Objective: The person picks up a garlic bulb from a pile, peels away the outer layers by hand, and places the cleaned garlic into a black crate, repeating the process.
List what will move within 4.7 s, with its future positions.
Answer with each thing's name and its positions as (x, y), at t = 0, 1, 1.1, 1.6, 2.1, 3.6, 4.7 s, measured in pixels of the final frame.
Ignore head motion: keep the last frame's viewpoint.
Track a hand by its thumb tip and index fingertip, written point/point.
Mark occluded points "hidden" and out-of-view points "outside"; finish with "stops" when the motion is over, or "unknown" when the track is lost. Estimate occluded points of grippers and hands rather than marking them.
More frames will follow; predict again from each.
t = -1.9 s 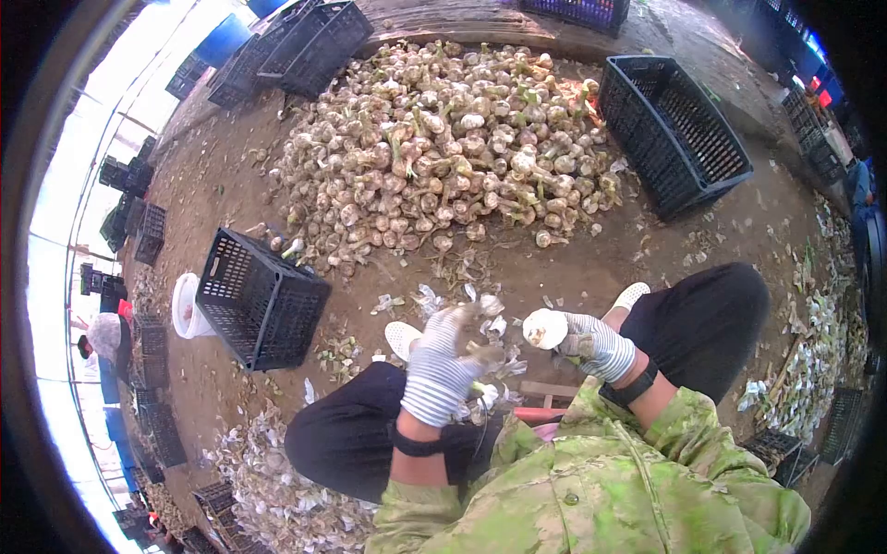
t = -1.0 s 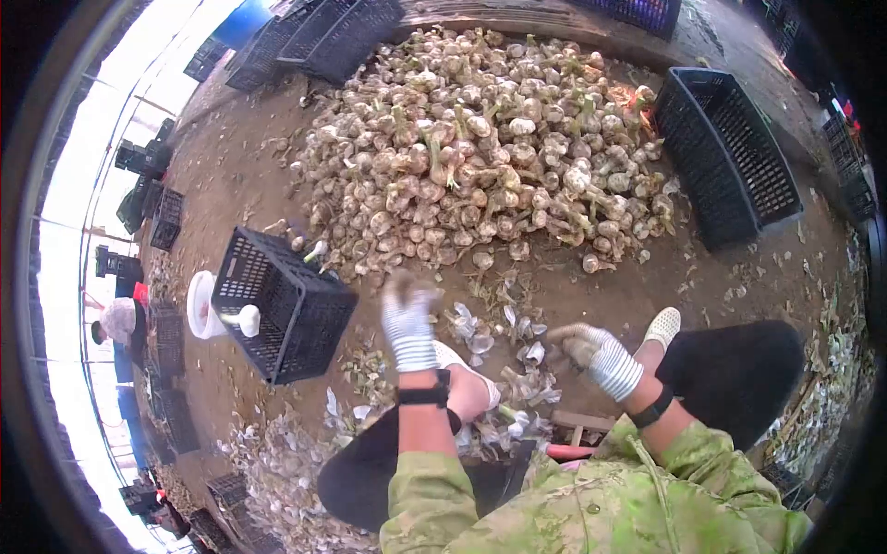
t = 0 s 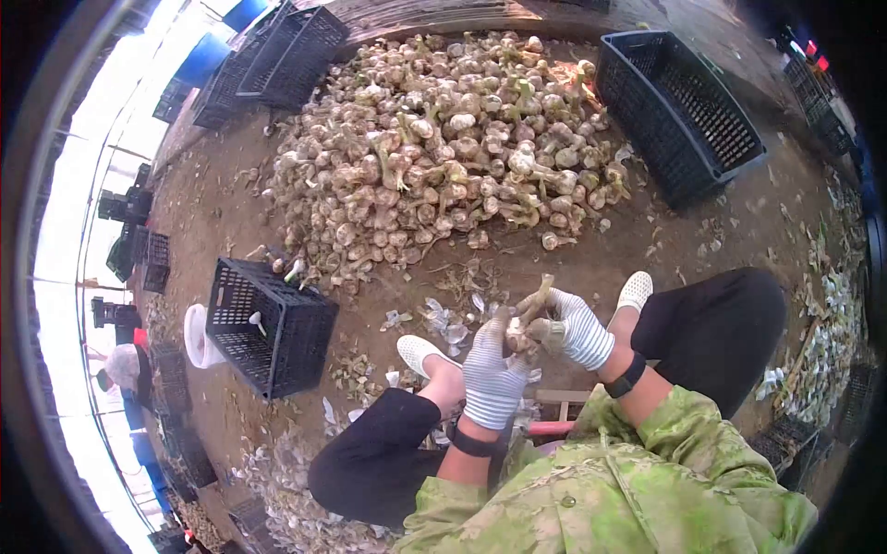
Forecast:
garlic bulb with long green stem: (520, 332) (508, 361) (478, 365) (507, 342) (552, 346) (565, 337) (561, 345)
left hand: (534, 349)/(506, 311) (481, 343)/(507, 333) (432, 355)/(472, 337) (507, 356)/(492, 319) (550, 358)/(531, 345) (538, 343)/(537, 341) (527, 353)/(521, 344)
right hand: (526, 321)/(523, 314) (532, 365)/(529, 343) (541, 364)/(541, 351) (535, 377)/(519, 341) (564, 357)/(559, 318) (560, 353)/(573, 320) (583, 358)/(559, 324)

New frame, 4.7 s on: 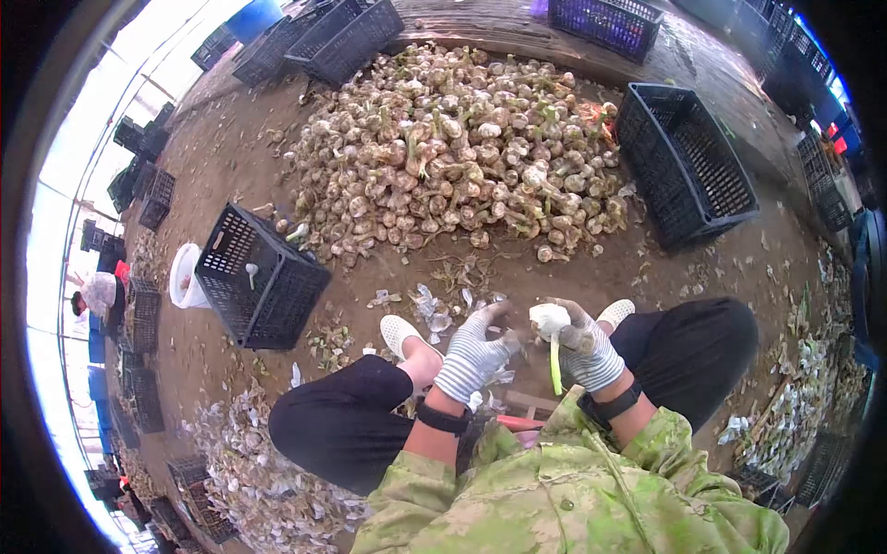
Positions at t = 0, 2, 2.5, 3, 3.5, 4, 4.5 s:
garlic bulb with long green stem: (549, 320) (335, 255) hidden hidden hidden hidden hidden
large garlic bulb with thick stem: hidden hidden hidden hidden (423, 221) (474, 270) (502, 329)
left hand: (515, 329)/(510, 322) (315, 262)/(335, 245) (457, 212)/(439, 228) (442, 233)/(432, 234) (446, 225)/(428, 208) (491, 268)/(468, 242) (515, 343)/(500, 304)
right hand: (568, 330)/(549, 302) (530, 298)/(507, 293) (526, 279)/(515, 286) (508, 306)/(495, 302) (513, 297)/(503, 294) (513, 265)/(508, 261) (520, 308)/(515, 309)

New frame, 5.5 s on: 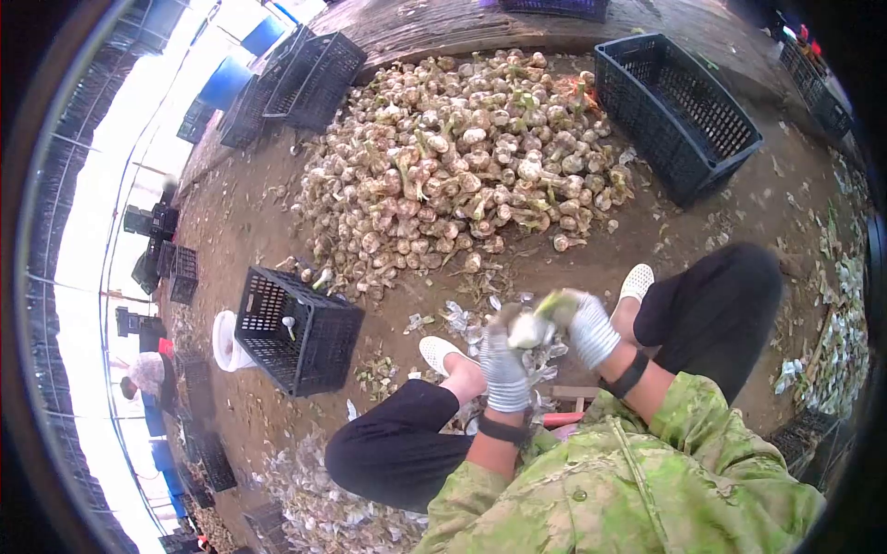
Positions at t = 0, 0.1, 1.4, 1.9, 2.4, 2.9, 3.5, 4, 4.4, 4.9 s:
large garlic bulb with thick stem: (525, 331) (523, 328) (537, 326) (530, 329) (287, 310) (288, 343) stops
garlic bulb with pale green stem: (473, 262) (473, 262) (473, 262) (473, 262) (473, 262) (482, 268) (540, 332) (542, 335) (532, 333) (520, 339)
left hand: (507, 321)/(517, 310) (482, 324)/(509, 303) (415, 333)/(424, 326) (461, 321)/(454, 318) (374, 283)/(372, 276) (482, 255)/(472, 249) (545, 339)/(520, 302) (548, 346)/(522, 313) (535, 344)/(505, 317) (487, 330)/(511, 325)
right hand: (548, 311)/(544, 307) (562, 294)/(557, 294) (549, 333)/(528, 324) (552, 337)/(524, 337) (524, 310)/(514, 316) (532, 295)/(532, 287) (545, 306)/(541, 306) (542, 312)/(538, 312) (536, 325)/(530, 317) (535, 333)/(529, 321)

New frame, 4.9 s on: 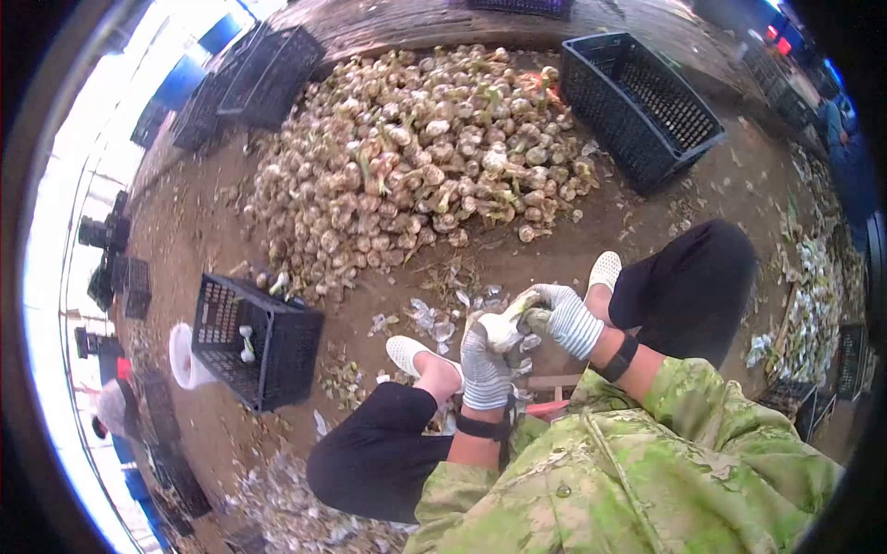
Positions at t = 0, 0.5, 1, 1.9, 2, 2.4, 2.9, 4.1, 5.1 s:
garlic bulb with pale green stem: (499, 331) (488, 320) (451, 325) (479, 324) (501, 322) (525, 312) (532, 315) (401, 308) (250, 325)
left hand: (473, 321)/(495, 315) (511, 324)/(488, 303) (440, 332)/(451, 302) (496, 334)/(463, 298) (521, 334)/(493, 295) (522, 321)/(516, 309) (489, 322)/(489, 320) (383, 300)/(392, 285) (468, 276)/(456, 259)
right hand: (521, 321)/(514, 310) (520, 321)/(517, 307) (536, 328)/(532, 307) (521, 330)/(513, 304) (527, 333)/(508, 306) (530, 324)/(524, 294) (546, 328)/(524, 297) (540, 276)/(514, 288) (506, 286)/(505, 272)

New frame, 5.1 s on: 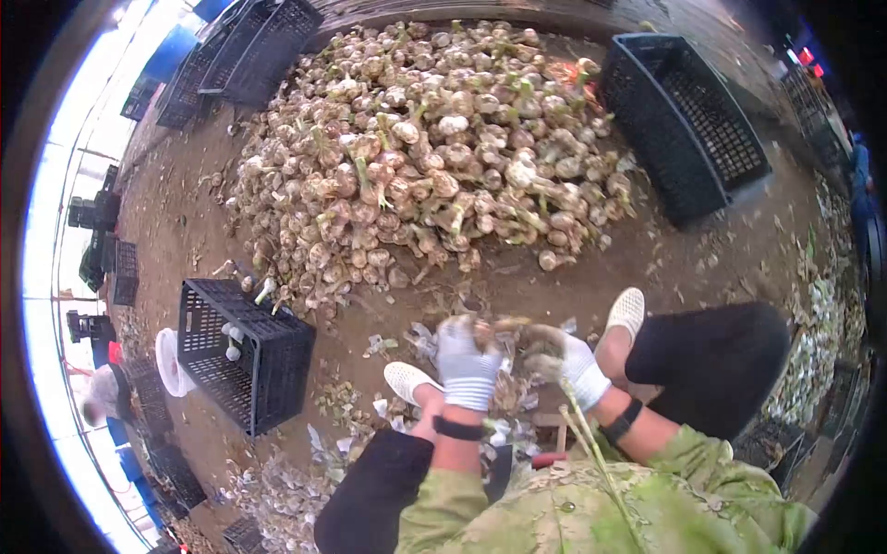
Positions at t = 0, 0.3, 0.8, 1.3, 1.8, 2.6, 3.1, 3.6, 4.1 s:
garlic bulb with slender stem: (481, 334) (533, 398) (549, 412) (537, 423) (544, 419) (520, 419) (506, 438) (567, 435) (570, 415)
left hand: (486, 336)/(473, 317) (546, 413)/(527, 383) (549, 424)/(545, 408) (557, 434)/(532, 405) (563, 433)/(537, 407) (492, 413)/(514, 400) (486, 466)/(494, 417) (560, 430)/(555, 416) (560, 431)/(553, 424)
right hand: (531, 359)/(530, 336) (551, 386)/(543, 379) (555, 394)/(545, 392) (563, 418)/(551, 402) (563, 403)/(549, 387) (555, 410)/(553, 396) (560, 426)/(543, 421) (563, 444)/(554, 414) (565, 431)/(569, 402)

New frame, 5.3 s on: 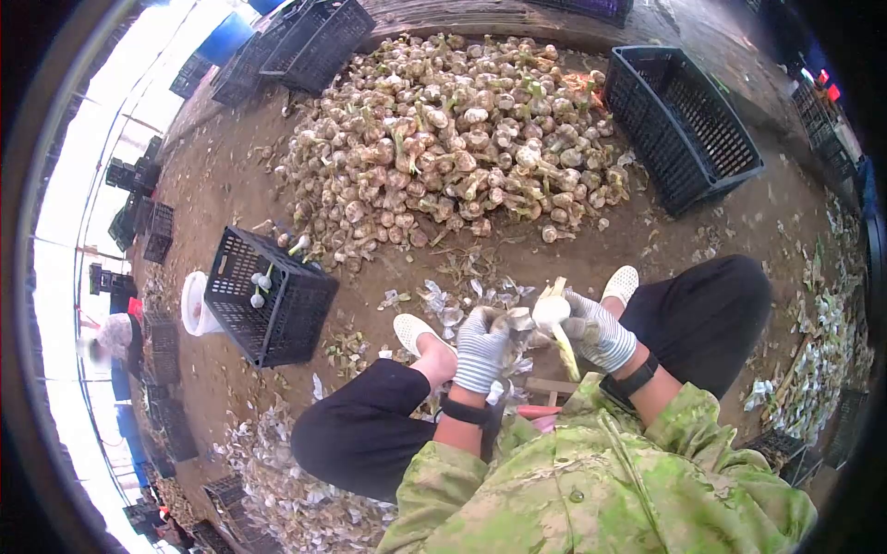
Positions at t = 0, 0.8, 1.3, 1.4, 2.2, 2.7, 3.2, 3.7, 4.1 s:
garlic bulb with slender stem: (550, 312) (564, 298) (561, 304) (564, 301) (554, 304) (547, 324) (547, 341) (356, 289) hidden
left hand: (504, 318)/(504, 318) (484, 324)/(474, 310) (551, 319)/(547, 308) (552, 315)/(549, 307) (539, 310)/(533, 306) (470, 327)/(458, 324) (513, 319)/(501, 302) (341, 300)/(354, 278) (400, 223)/(386, 213)
right hand: (563, 324)/(543, 301) (573, 302)/(557, 288) (562, 314)/(560, 287) (564, 313)/(566, 284) (561, 313)/(555, 287) (589, 299)/(537, 297) (565, 303)/(526, 292) (510, 305)/(503, 293) (517, 297)/(508, 294)

